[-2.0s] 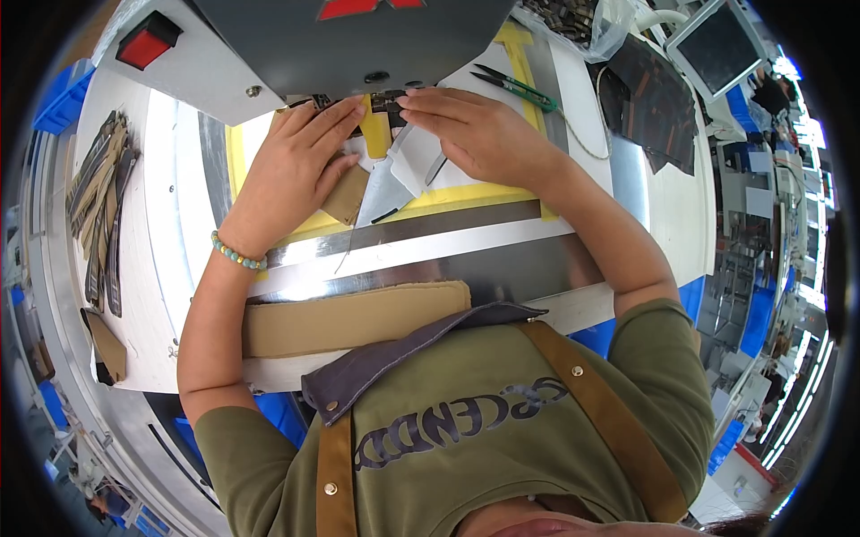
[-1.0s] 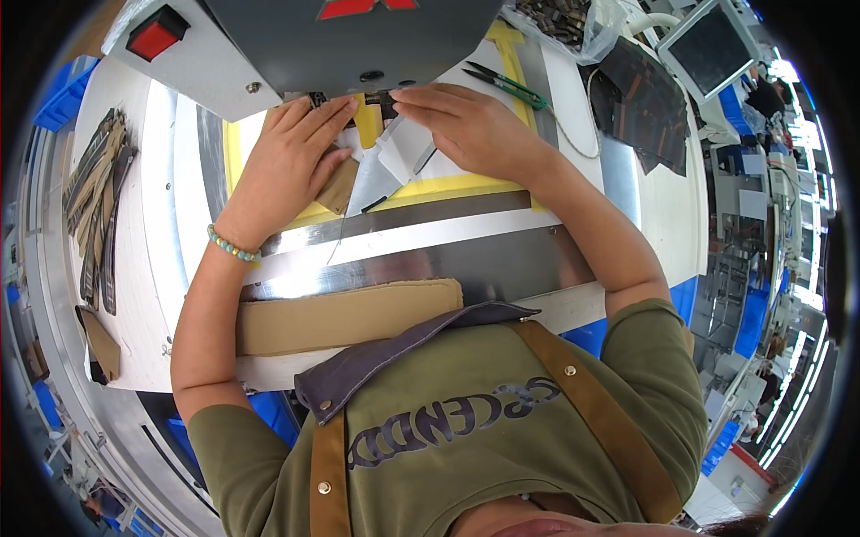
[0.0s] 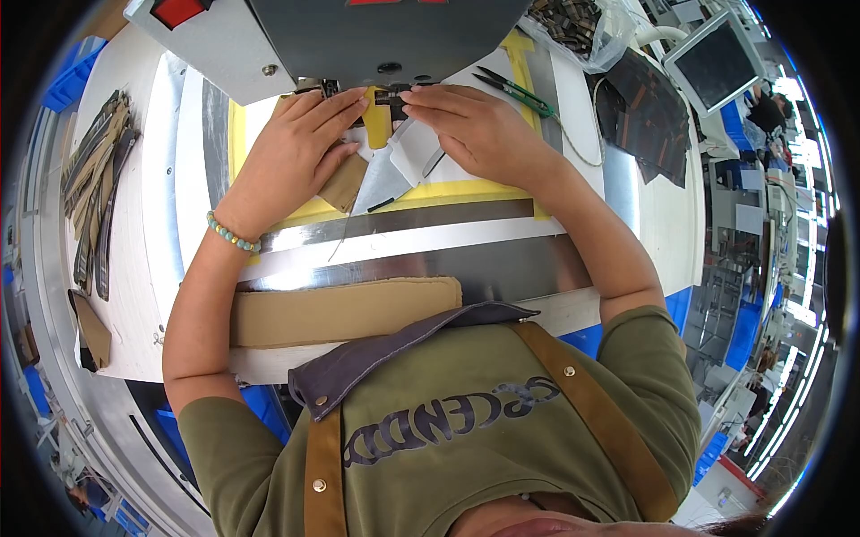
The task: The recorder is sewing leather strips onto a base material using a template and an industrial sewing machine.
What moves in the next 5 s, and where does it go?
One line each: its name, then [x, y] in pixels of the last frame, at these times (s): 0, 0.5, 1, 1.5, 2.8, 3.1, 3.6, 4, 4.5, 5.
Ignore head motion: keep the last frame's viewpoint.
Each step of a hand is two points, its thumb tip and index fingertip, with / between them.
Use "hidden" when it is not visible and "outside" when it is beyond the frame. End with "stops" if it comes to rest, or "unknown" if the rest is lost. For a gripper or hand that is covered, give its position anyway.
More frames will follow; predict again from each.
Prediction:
sewn plaid, tan and grey strip assembly: [386, 168] [386, 174] [386, 169] [386, 163] [378, 197] [375, 193] [364, 175] [422, 195] [685, 352] hidden
stack of tan strips: [345, 311] [345, 311] [345, 311] [345, 311] [345, 311] [345, 311] [345, 311] [345, 311] [368, 323] [367, 278]
left hand: [345, 146]/[363, 102] [348, 146]/[360, 107] [346, 147]/[362, 106] [327, 117]/[305, 98] [332, 203]/[325, 176] [332, 203]/[325, 176] [317, 191]/[310, 166] [379, 197]/[373, 164] [361, 354]/[370, 291] [373, 306]/[353, 251]
right hand: [444, 130]/[414, 110] [441, 132]/[412, 115] [443, 129]/[415, 112] [441, 115]/[414, 97] [422, 120]/[402, 139] [407, 107]/[392, 116] [407, 143]/[420, 126] [473, 188]/[450, 126] [731, 322]/[738, 304] [411, 302]/[382, 236]

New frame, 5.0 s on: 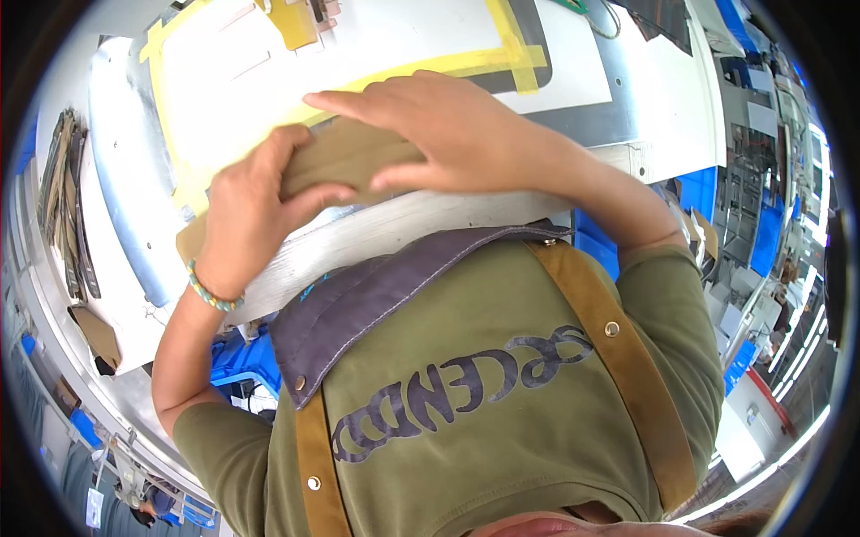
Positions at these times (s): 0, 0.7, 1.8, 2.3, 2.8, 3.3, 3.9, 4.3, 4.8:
stack of tan strips: [322, 168] [325, 122] [311, 130] [314, 140] stops
single tan strip: hidden hidden [123, 180] [217, 93] [226, 88] [225, 89] [218, 88] [238, 76] [238, 76]
left hand: [338, 199]/[299, 142] [347, 119]/[339, 82] [67, 157]/[80, 141] [240, 37]/[242, 39] [240, 32]/[235, 39] [242, 33]/[242, 33] [241, 110]/[233, 64] [90, 144]/[80, 129] [69, 188]/[64, 182]
right hand: [377, 180]/[321, 110] [391, 100]/[384, 72] [402, 34]/[405, 31] [361, 2]/outside outside [351, 42]/[318, 23] [357, 39]/[318, 20] [372, 32]/[338, 14] [367, 28]/[335, 11]

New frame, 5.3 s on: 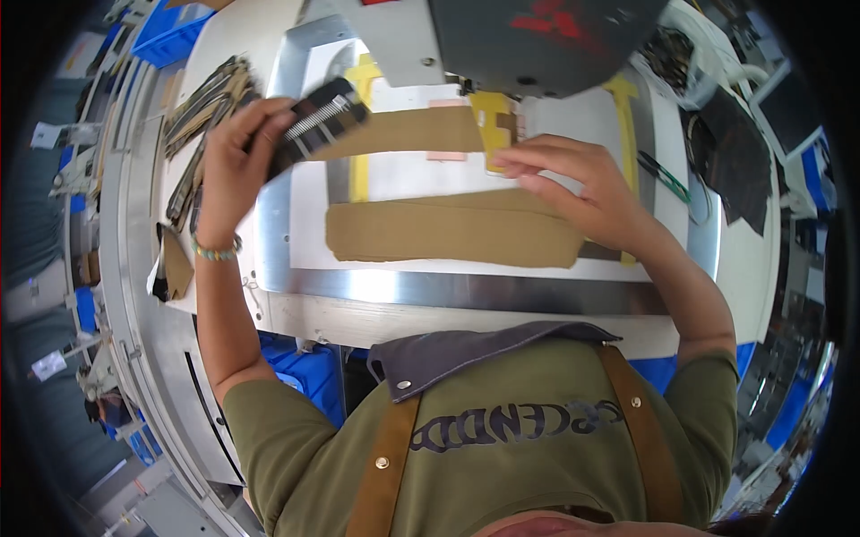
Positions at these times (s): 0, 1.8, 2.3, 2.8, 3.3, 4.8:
dark plaid zipper strip: [309, 124] [340, 145] [402, 129] [408, 127] [417, 125] [405, 130]
left hand: [281, 119]/[288, 104] [330, 134]/[326, 136] [429, 112]/[436, 99] [434, 173]/[454, 129] [444, 181]/[459, 131] [435, 175]/[450, 126]
right hand: [521, 189]/[499, 161] [531, 176]/[509, 148] [534, 175]/[514, 142] [534, 168]/[517, 133] [526, 178]/[513, 148] [538, 166]/[531, 131]

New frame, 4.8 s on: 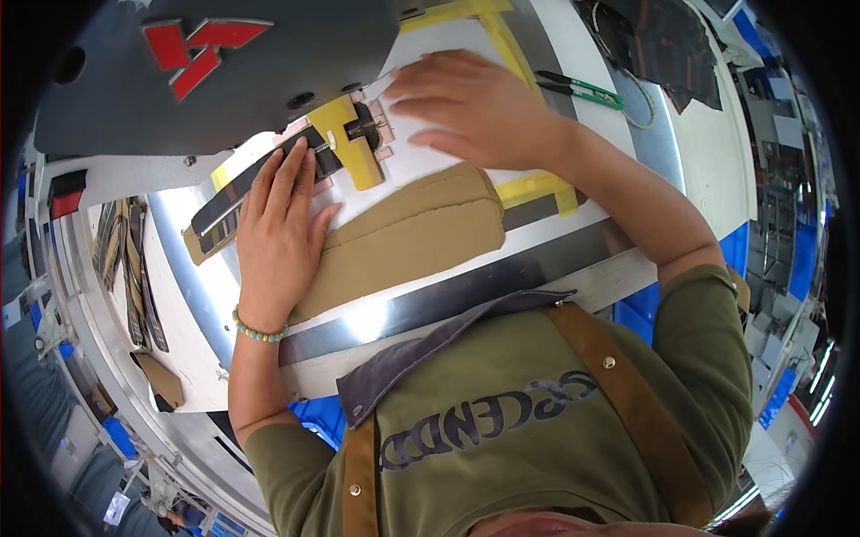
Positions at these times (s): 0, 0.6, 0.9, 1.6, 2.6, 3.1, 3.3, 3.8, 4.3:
small black leather tab: hidden hidden hidden hidden [384, 225] [326, 200] [332, 201] [335, 202] [329, 196]
left hand: [320, 207]/[307, 152] [325, 208]/[320, 155] [328, 205]/[322, 151] [324, 202]/[318, 154] [367, 216]/[374, 221] [306, 198]/[315, 186] [312, 200]/[319, 189] [316, 198]/[315, 191] [313, 195]/[309, 189]
right hand: [419, 148]/[394, 113] [414, 169]/[382, 141] [415, 165]/[387, 137] outside [424, 247]/[416, 239] [409, 151]/[384, 135] [410, 149]/[387, 135] [410, 151]/[385, 135] [425, 131]/[401, 118]

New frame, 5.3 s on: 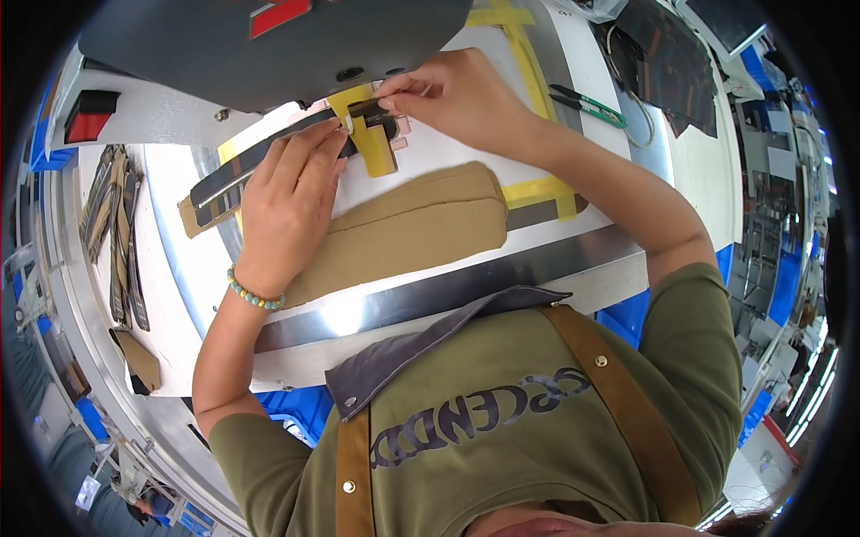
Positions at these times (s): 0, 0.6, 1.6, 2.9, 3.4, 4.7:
small black leather tab: [365, 107] [371, 115] [377, 115] [378, 117] [379, 86] [371, 103]
left hand: [333, 164]/[341, 130] [356, 173]/[364, 124] [361, 182]/[368, 119] [355, 178]/[363, 121] [351, 146]/[360, 93] [352, 177]/[366, 120]
right hand: [394, 111]/[386, 105] [389, 109]/[381, 105] [422, 144]/[395, 123] [415, 126]/[400, 80] [417, 99]/[407, 59] [484, 97]/[467, 58]

